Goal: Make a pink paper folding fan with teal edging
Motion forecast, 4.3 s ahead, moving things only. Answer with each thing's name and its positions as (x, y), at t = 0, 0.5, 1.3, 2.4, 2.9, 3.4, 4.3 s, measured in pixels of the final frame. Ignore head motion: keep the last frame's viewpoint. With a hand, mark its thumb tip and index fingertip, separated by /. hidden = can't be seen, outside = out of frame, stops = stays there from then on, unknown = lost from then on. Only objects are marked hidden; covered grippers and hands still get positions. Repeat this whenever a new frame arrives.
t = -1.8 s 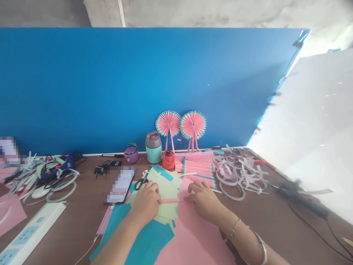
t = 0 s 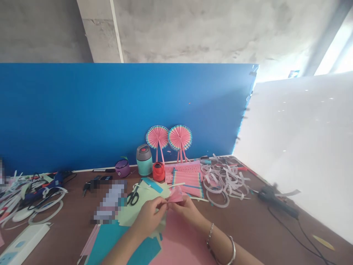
pleated pink paper with teal edging: (174, 197) (173, 201) (156, 194) (149, 195) (151, 195) (152, 196) (157, 195)
pleated pink paper with teal edging: (187, 181) (187, 181) (188, 178) (165, 186) (164, 186) (168, 191) (172, 194)
left hand: (168, 204)/(169, 211) (178, 201)/(174, 208) (162, 193)/(161, 197) (159, 189)/(156, 199) (163, 191)/(160, 206) (164, 192)/(160, 206) (165, 195)/(163, 202)
right hand: (168, 205)/(167, 209) (182, 185)/(178, 191) (189, 180)/(189, 183) (185, 183)/(184, 190) (178, 192)/(178, 196) (184, 188)/(181, 186) (184, 192)/(180, 192)

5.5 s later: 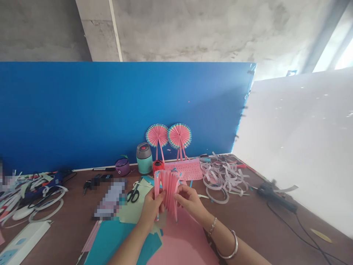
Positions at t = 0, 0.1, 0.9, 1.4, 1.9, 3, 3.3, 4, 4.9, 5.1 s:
pleated pink paper with teal edging: (157, 194) (158, 194) (161, 194) (165, 193) (165, 196) (168, 196) (167, 196) (167, 196) (158, 192) (160, 192)
pleated pink paper with teal edging: (170, 193) (171, 194) (179, 194) (176, 198) (176, 197) (176, 197) (174, 195) (176, 194) stops
left hand: (166, 189)/(165, 192) (168, 191)/(167, 193) (163, 186)/(168, 188) (169, 190)/(169, 190) (169, 191)/(171, 189) (175, 198)/(178, 189) (175, 197)/(175, 188) (172, 194)/(172, 187) (161, 186)/(163, 192) (162, 187)/(163, 193)
right hand: (173, 194)/(177, 197) (172, 195)/(176, 198) (177, 194)/(175, 193) (175, 201)/(170, 195) (175, 199)/(169, 195) (172, 197)/(171, 193) (171, 196)/(170, 198) (172, 192)/(171, 199) (173, 191)/(173, 197) (173, 191)/(173, 196)

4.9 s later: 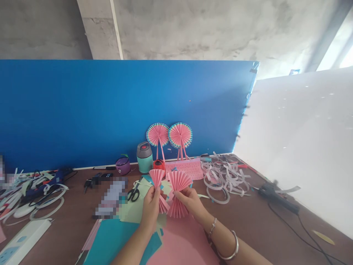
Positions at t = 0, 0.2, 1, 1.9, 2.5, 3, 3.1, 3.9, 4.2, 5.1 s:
pleated pink paper with teal edging: (158, 191) (160, 191) (161, 193) (157, 191) (150, 184) (174, 194) (175, 193) (175, 188) (173, 187) (171, 183)
pleated pink paper with teal edging: (178, 193) (178, 194) (180, 198) (179, 200) (175, 206) stops
left hand: (161, 185)/(163, 192) (163, 186)/(164, 192) (163, 187)/(166, 194) (158, 184)/(161, 195) (153, 183)/(158, 185) (176, 196)/(179, 203) (176, 196)/(179, 207) (173, 193)/(171, 197) (166, 190)/(165, 192) (159, 185)/(159, 181)
right hand: (173, 191)/(173, 197) (173, 191)/(173, 196) (175, 192)/(176, 197) (174, 194)/(180, 189) (175, 194)/(179, 186) (173, 194)/(172, 200) (174, 192)/(175, 201) (189, 179)/(192, 185) (189, 179)/(192, 185) (188, 179)/(189, 183)

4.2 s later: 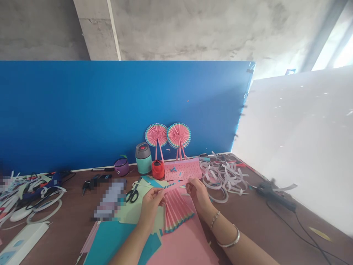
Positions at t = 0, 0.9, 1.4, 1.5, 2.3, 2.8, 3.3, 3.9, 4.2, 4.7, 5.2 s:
pleated pink paper with teal edging: (172, 187) (170, 184) (168, 187) (164, 190) (154, 206) (154, 208) (155, 209) (154, 208) (155, 209) (154, 208) (158, 200)
thin white tape roll: (217, 194) (217, 194) (217, 194) (217, 194) hidden hidden hidden hidden (190, 180) (179, 182) (176, 184)
thin white tape roll: (212, 180) (212, 180) (212, 180) (212, 180) (207, 176) (204, 175) (197, 168) (196, 175) stops
left hand: (165, 190)/(165, 193) (158, 186)/(158, 181) (153, 184)/(152, 184) (150, 183)/(149, 184) (152, 183)/(153, 184) (153, 183)/(153, 185) (154, 183)/(155, 186) (153, 183)/(155, 185) (154, 183)/(154, 186) (162, 188)/(164, 190) (165, 203)/(174, 188)
right hand: (188, 179)/(191, 185) (186, 179)/(188, 183) (185, 180)/(184, 188) (193, 181)/(192, 184) (199, 187)/(197, 182) (201, 182)/(200, 179) (194, 177)/(191, 175) (197, 193)/(197, 196) (189, 180)/(188, 182) (180, 186)/(177, 183) (175, 194)/(172, 190)

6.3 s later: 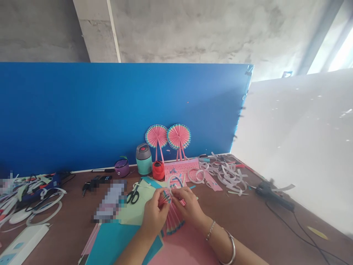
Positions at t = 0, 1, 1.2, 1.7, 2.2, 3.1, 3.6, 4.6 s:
pleated pink paper with teal edging: (164, 199) (144, 192) (147, 200) (147, 198) (155, 195) (157, 195) stops
thin white tape roll: (175, 185) (165, 196) (173, 190) (169, 220) stops
left hand: (166, 202)/(168, 193) (152, 184)/(150, 187) (145, 180)/(149, 178) (144, 180)/(148, 178) (155, 183)/(160, 189) stops
right hand: (173, 197)/(169, 196) (163, 187)/(164, 190) (167, 183)/(169, 186) (163, 198)/(165, 200) (161, 197)/(163, 198) (160, 196)/(162, 200) stops

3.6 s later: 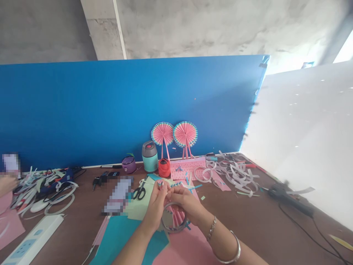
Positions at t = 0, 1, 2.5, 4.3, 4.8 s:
pleated pink paper with teal edging: (164, 192) (164, 194) (162, 193) (165, 197) (161, 204)
thin white tape roll: (174, 217) (174, 217) (172, 229) (179, 221) (179, 221)
left hand: (166, 183)/(168, 189) (163, 182)/(167, 189) (162, 185)/(164, 185) (165, 183)/(167, 179) (160, 179)/(165, 182)
right hand: (166, 195)/(169, 198) (166, 195)/(167, 199) (167, 196)/(165, 197) (176, 186)/(171, 194) (176, 186)/(176, 190)

